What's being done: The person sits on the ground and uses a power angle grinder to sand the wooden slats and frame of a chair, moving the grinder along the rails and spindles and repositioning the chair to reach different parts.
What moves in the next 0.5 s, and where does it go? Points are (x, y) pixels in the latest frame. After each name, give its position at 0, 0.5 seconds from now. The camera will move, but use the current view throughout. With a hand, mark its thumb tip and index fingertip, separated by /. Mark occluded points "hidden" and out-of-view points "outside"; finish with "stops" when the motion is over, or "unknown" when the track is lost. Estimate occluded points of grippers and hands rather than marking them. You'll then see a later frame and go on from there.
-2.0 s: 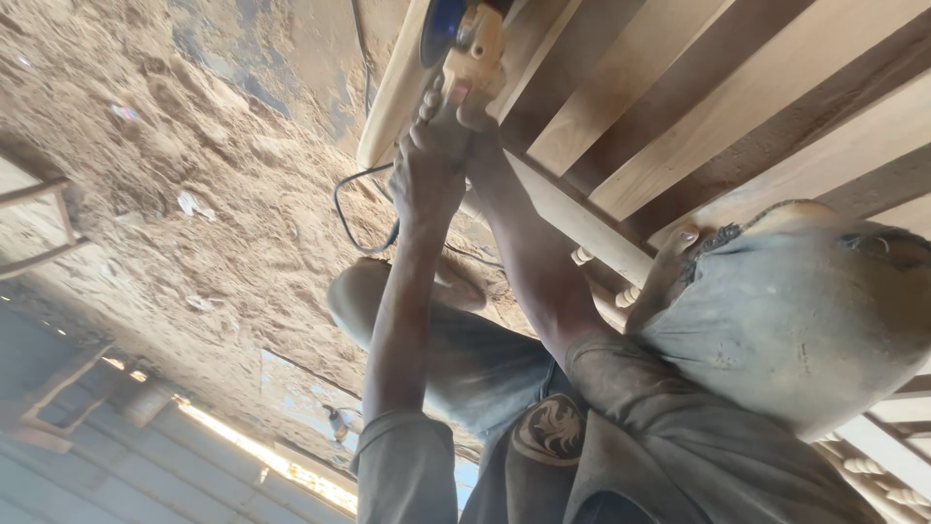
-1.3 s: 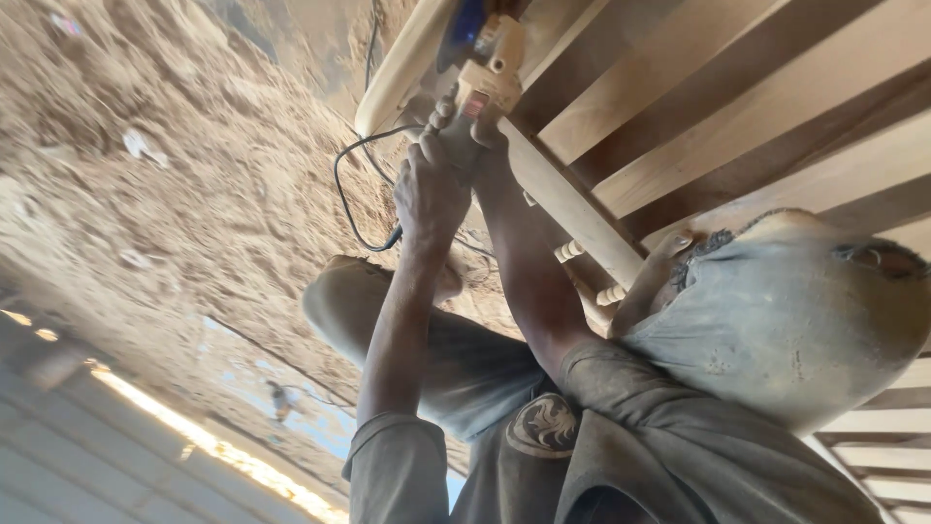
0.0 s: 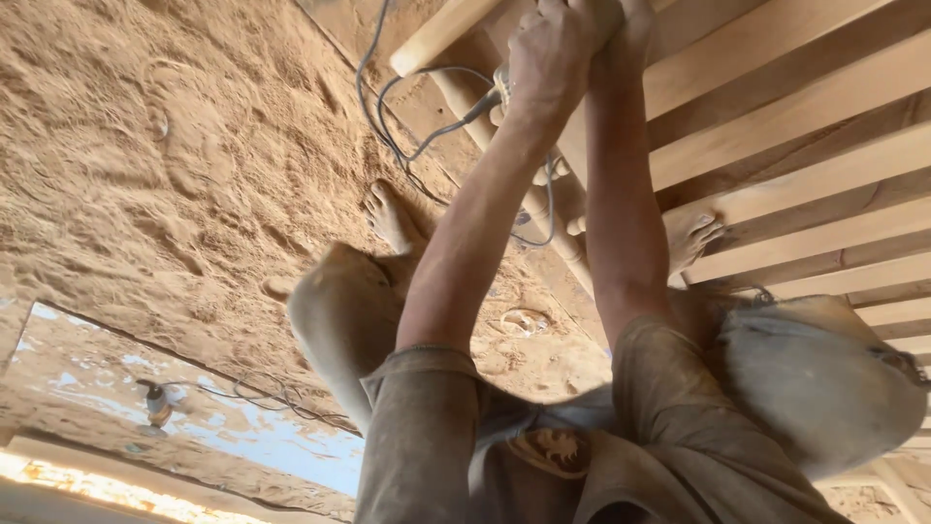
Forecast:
yellow and grey corded angle grinder with blue disc: (550, 67) (477, 107)

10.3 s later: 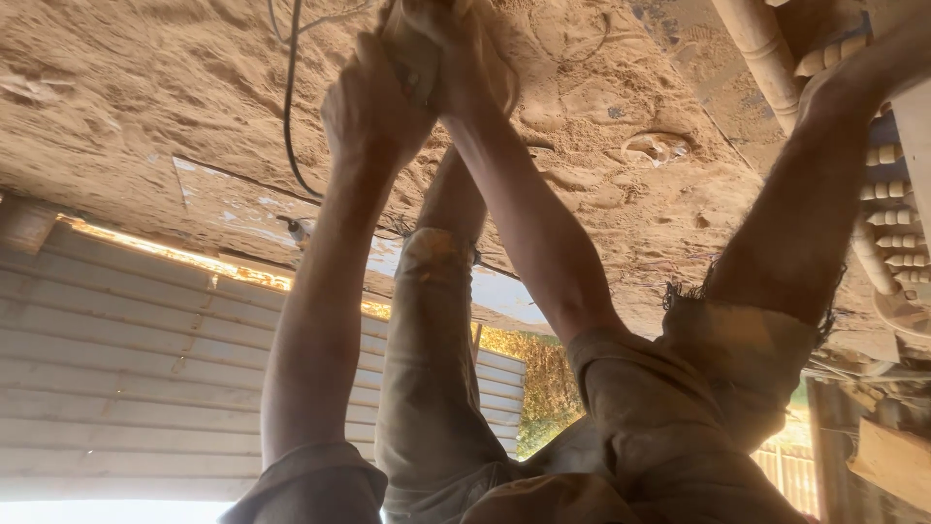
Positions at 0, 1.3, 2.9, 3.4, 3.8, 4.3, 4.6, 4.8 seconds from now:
yellow and grey corded angle grinder with blue disc: (417, 51) (711, 14) outside outside outside outside outside outside
left hand: (431, 81)/(377, 53) (644, 94)/(605, 41) outside outside outside outside outside outside
right hand: outside (705, 1)/outside unknown

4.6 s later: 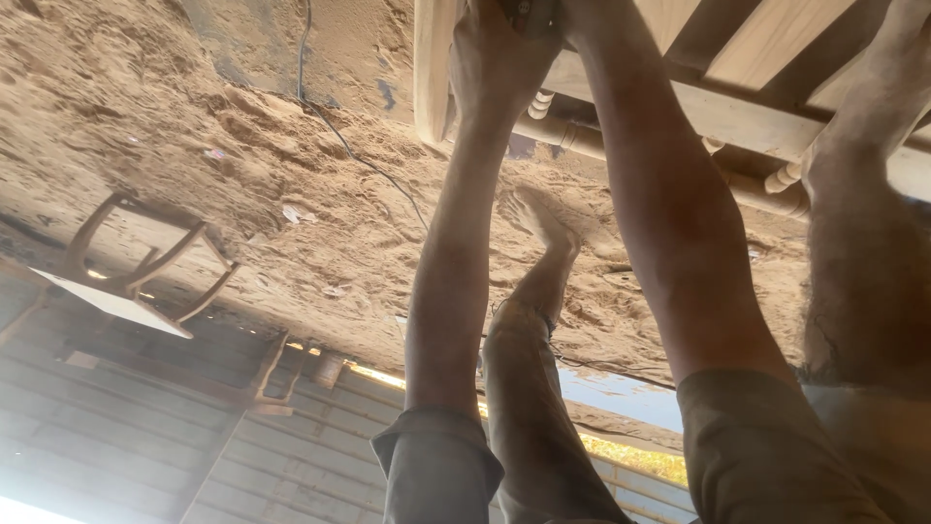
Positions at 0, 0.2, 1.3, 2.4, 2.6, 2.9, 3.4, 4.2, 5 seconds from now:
yellow and grey corded angle grinder with blue disc: (532, 15) (516, 17) (540, 55) outside outside outside hidden hidden hidden
left hand: outside (542, 34)/(482, 1) (551, 118)/(503, 86) (574, 11)/outside outside outside outside outside outside

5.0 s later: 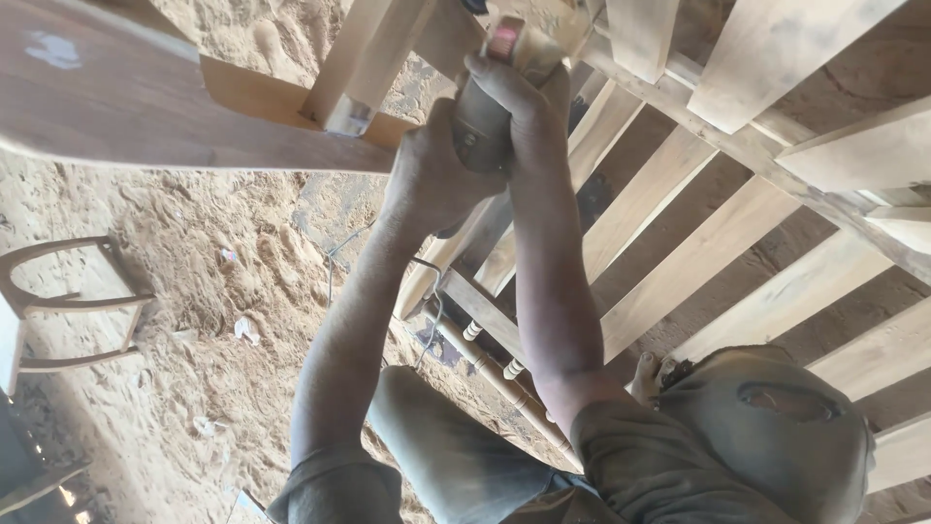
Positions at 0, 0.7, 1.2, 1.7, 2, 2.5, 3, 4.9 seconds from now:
yellow and grey corded angle grinder with blue disc: (498, 76) (508, 77) (452, 62) (466, 80) (514, 98) (543, 117) (554, 131) (328, 141)
left hand: (503, 177)/(463, 118) (513, 163)/(470, 107) (471, 136)/(429, 26) (482, 141)/(452, 68) (516, 163)/(482, 106) (543, 175)/(514, 131) (562, 176)/(532, 129) (381, 208)/(311, 127)
right hand: (483, 64)/(490, 44) (501, 41)/(500, 28) outside unknown

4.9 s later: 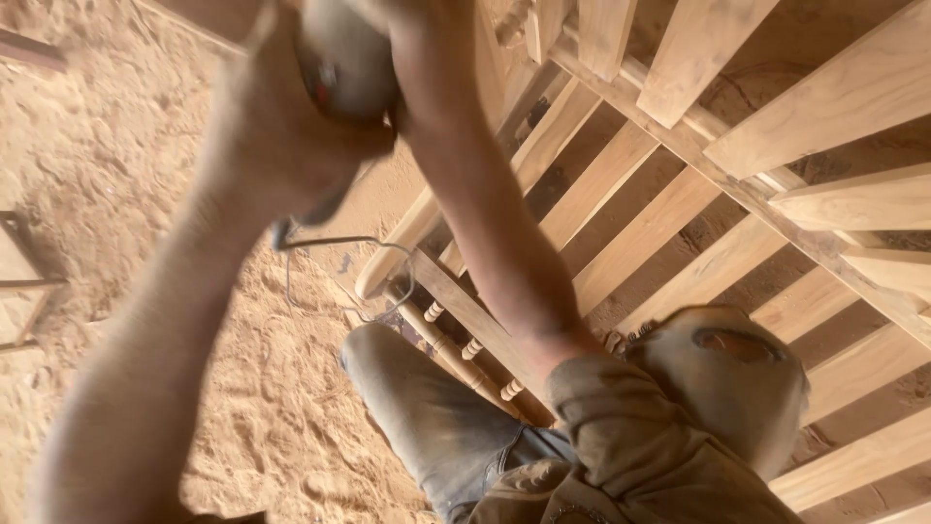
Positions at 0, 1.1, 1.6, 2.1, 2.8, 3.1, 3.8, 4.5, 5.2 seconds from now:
yellow and grey corded angle grinder with blue disc: (346, 58) outside (411, 64) outside outside outside outside outside outside
left hand: (387, 128)/(331, 44) (433, 100)/outside (338, 230)/(339, 136) (339, 105)/(299, 61) (355, 111)/(295, 39) (354, 96)/(302, 19) (347, 130)/(311, 89) (365, 123)/(320, 30) (439, 120)/(383, 79)
right hand: outside outside (384, 94)/(382, 40) outside outside outside outside outside outside

